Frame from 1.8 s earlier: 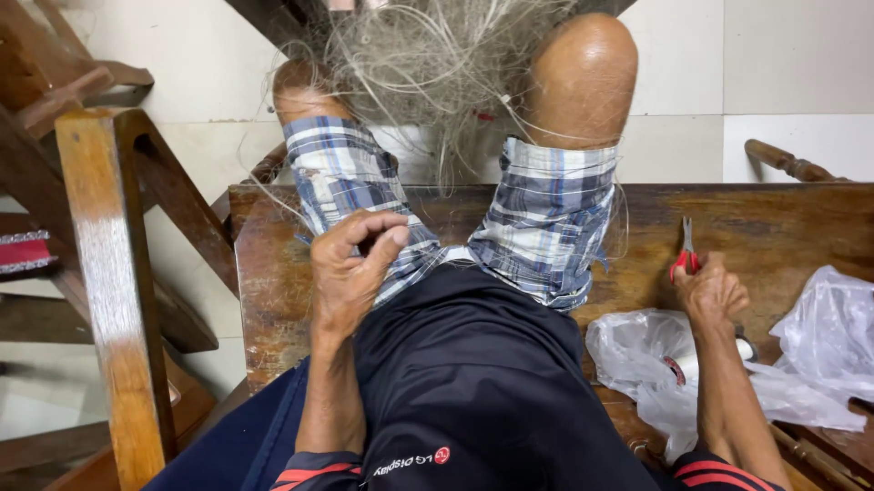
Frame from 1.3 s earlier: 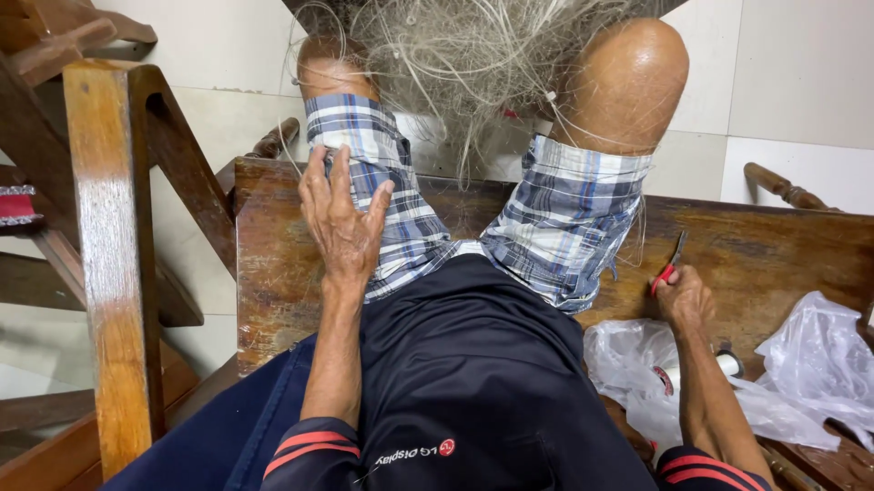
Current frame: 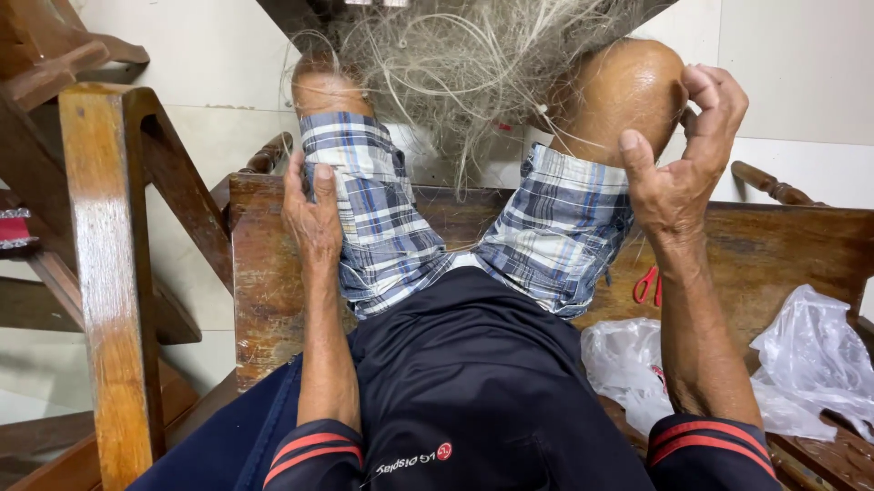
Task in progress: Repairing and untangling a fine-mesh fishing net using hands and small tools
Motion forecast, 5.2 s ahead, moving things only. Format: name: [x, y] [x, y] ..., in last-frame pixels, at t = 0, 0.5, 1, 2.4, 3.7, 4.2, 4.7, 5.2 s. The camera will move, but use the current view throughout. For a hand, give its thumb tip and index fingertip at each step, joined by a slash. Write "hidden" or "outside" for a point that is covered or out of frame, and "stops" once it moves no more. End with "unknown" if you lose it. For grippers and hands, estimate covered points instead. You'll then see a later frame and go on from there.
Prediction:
doubled length of nylon line: [457, 251] [457, 251] [457, 253] [461, 241] [460, 244] [450, 240] [447, 232] [452, 193]
left hand: [322, 168]/[297, 149] [336, 169]/[302, 154] [327, 173]/[301, 158] [331, 163]/[310, 147] [268, 205]/[273, 198] [262, 212]/[271, 205] [236, 194]/[239, 186] [217, 134]/[213, 128]
right hand: [630, 134]/[687, 70] [484, 300]/[491, 266] [518, 231]/[504, 236] [548, 234]/[533, 231] [656, 222]/[651, 211] [639, 184]/[629, 186] [665, 157]/[658, 167] [689, 146]/[682, 166]

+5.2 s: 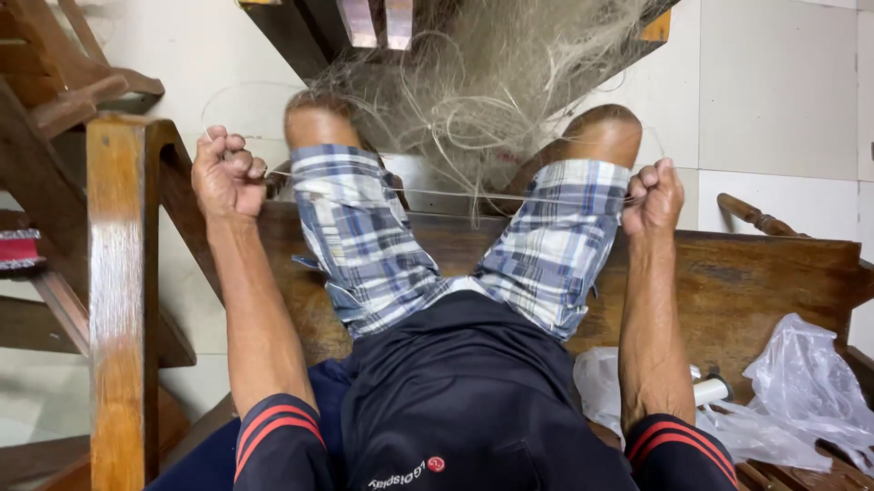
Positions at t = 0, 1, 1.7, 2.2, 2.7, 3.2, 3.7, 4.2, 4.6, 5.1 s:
doubled length of nylon line: [444, 194] [441, 220] [477, 249] [456, 236] [457, 250] [451, 247] [452, 247] [453, 245] [459, 242] [459, 242]
left hand: [220, 131]/[216, 125] [238, 197]/[248, 185] [239, 216]/[245, 223] [272, 192]/[273, 191] [316, 158]/[324, 157] [284, 159]/[291, 150] [227, 196]/[218, 174] [198, 206]/[223, 171] [297, 104]/[279, 129] [192, 223]/[198, 170]
right hand: [669, 151]/[663, 170] [637, 179]/[631, 178] [720, 200]/[717, 204] [649, 171]/[649, 174] [610, 157]/[603, 157] [627, 159]/[625, 139] [658, 155]/[626, 137] [654, 163]/[633, 143] [709, 169]/[677, 153] [750, 375]/[736, 330]

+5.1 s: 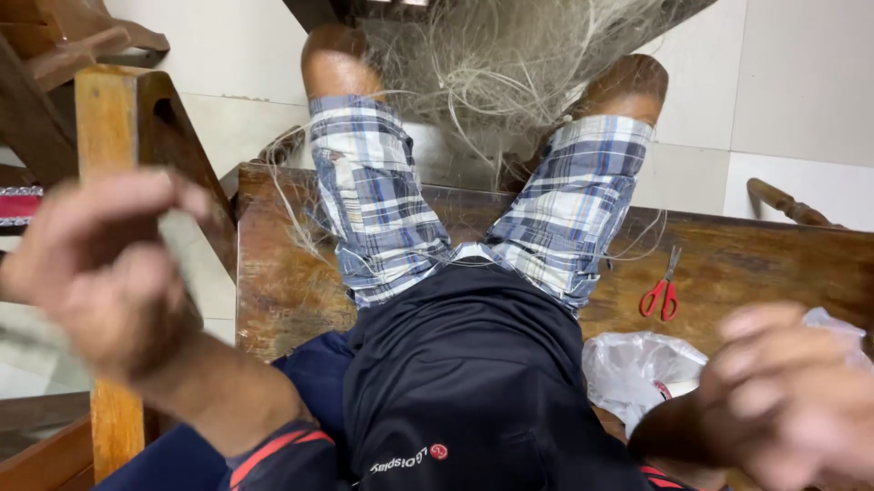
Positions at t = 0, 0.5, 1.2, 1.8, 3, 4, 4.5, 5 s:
purple netting needle: hidden hidden [495, 158] [475, 143] [406, 175] [394, 200] [453, 230] [420, 218]
left hand: [162, 253]/[170, 191] [312, 450]/[329, 430] [509, 145]/[528, 93] [423, 137]/[413, 38] [412, 155]/[432, 181] [406, 196]/[424, 218] [478, 243]/[469, 228] [435, 220]/[445, 229]
right hand: [787, 450]/[772, 391] [593, 470]/[589, 451] [500, 164]/[473, 142] [484, 150]/[484, 135] [509, 190]/[506, 199] [500, 229]/[503, 235] [486, 241]/[496, 245] [497, 224]/[502, 221]

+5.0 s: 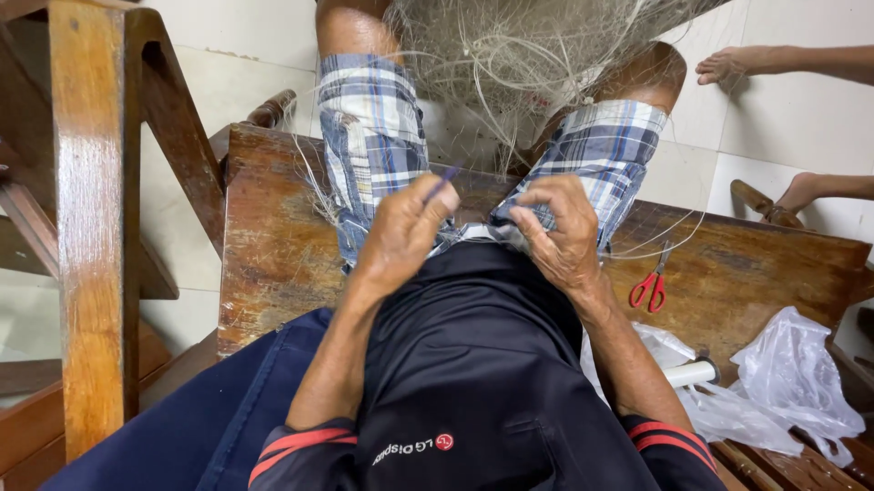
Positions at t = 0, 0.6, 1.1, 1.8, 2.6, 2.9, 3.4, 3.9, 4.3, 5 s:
purple netting needle: [433, 195] [367, 162] [358, 162] [361, 163] [355, 164] [370, 168] [418, 194] [453, 200] [487, 212] [481, 189]
doubled length of nylon line: [471, 232] [454, 230] [464, 222] [466, 221] [472, 211] [472, 209] [480, 161] [478, 160] [485, 161] [475, 160]
left hand: [449, 198]/[457, 208] [387, 157]/[398, 171] [378, 160]/[388, 173] [381, 161]/[391, 174] [377, 163]/[385, 175] [393, 166]/[400, 178] [445, 194]/[444, 205] [479, 197]/[480, 207] [511, 217]/[514, 226] [484, 194]/[512, 199]
right hand: [513, 207]/[518, 204] [491, 214]/[502, 178] [504, 211]/[509, 184] [501, 202]/[504, 199] [511, 195]/[515, 197] [513, 195]/[515, 196] [511, 196]/[512, 199] [518, 195]/[515, 198] [528, 197]/[522, 201] [528, 199]/[521, 201]

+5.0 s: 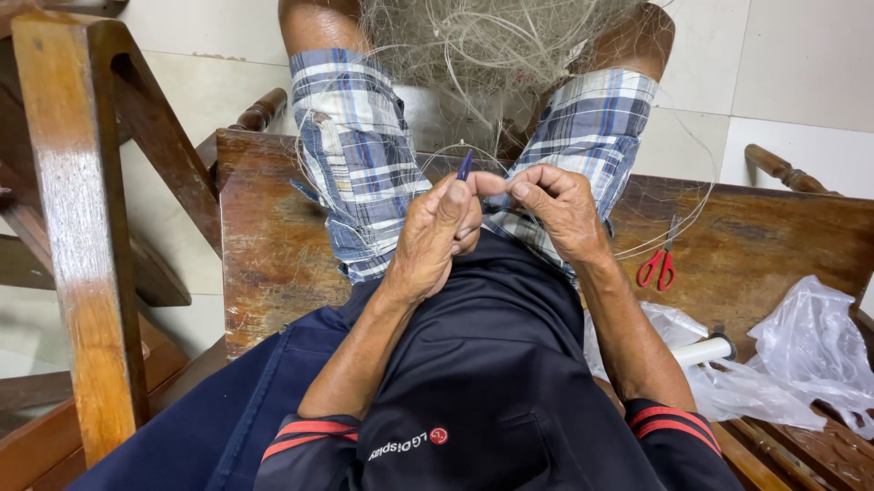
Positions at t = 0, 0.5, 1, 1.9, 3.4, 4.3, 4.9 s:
purple netting needle: [462, 177] [462, 183] [479, 173] [495, 180] [410, 162] [183, 99] [177, 97]
doubled length of nylon line: [453, 147] [456, 150] [464, 142] [498, 193] [496, 173] [441, 213] [430, 218]
left hand: [464, 182]/[495, 185] [468, 214]/[496, 159] [479, 194]/[492, 142] [491, 198]/[503, 156] [402, 171]/[408, 177] [199, 98]/[205, 111] [191, 87]/[199, 98]
right hand: [517, 183]/[510, 185] [516, 184]/[512, 188] [523, 184]/[519, 185] [502, 193]/[505, 193] [547, 193]/[552, 195] [598, 238]/[590, 237] [586, 232]/[576, 232]

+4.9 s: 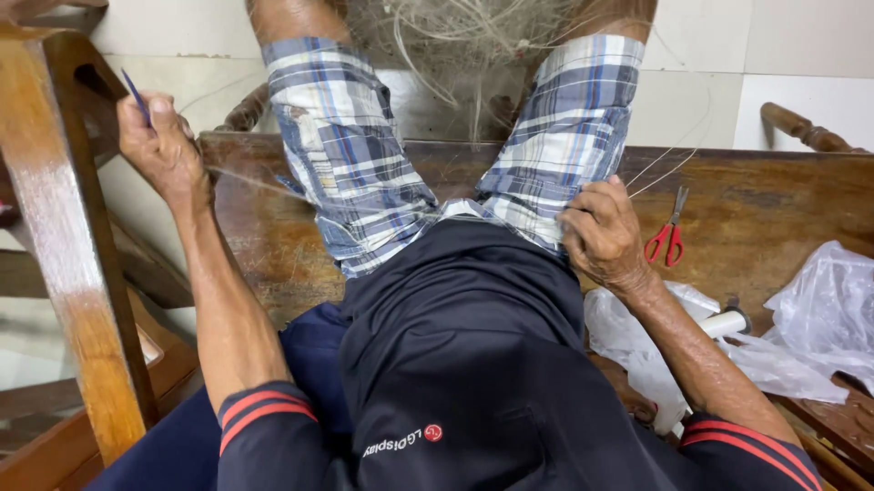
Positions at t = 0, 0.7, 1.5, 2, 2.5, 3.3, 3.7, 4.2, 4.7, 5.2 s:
purple netting needle: [142, 106] outside [186, 126] [69, 189] [251, 185] [430, 205] [399, 174] [410, 198] [429, 214] [397, 207]
doubled length of nylon line: [410, 211] [422, 193] [429, 194] [432, 184] [438, 184] [471, 198] [458, 190] [452, 188] [429, 186] [446, 192]
left hand: [154, 96]/[167, 105] outside [202, 121]/[216, 124] [87, 170]/[112, 167] [275, 169]/[286, 165] [458, 204]/[463, 203] [426, 173]/[434, 175] [431, 206]/[440, 210] [459, 224]/[458, 219] [425, 191]/[422, 196]
right hand: [574, 214]/[563, 215] [563, 207]/[559, 209] [561, 205]/[556, 205] [547, 214]/[551, 194] [547, 215]/[547, 198] [477, 249]/[493, 185] [516, 182]/[514, 188] [463, 234]/[471, 240] [462, 212]/[472, 218] [481, 178]/[491, 188]

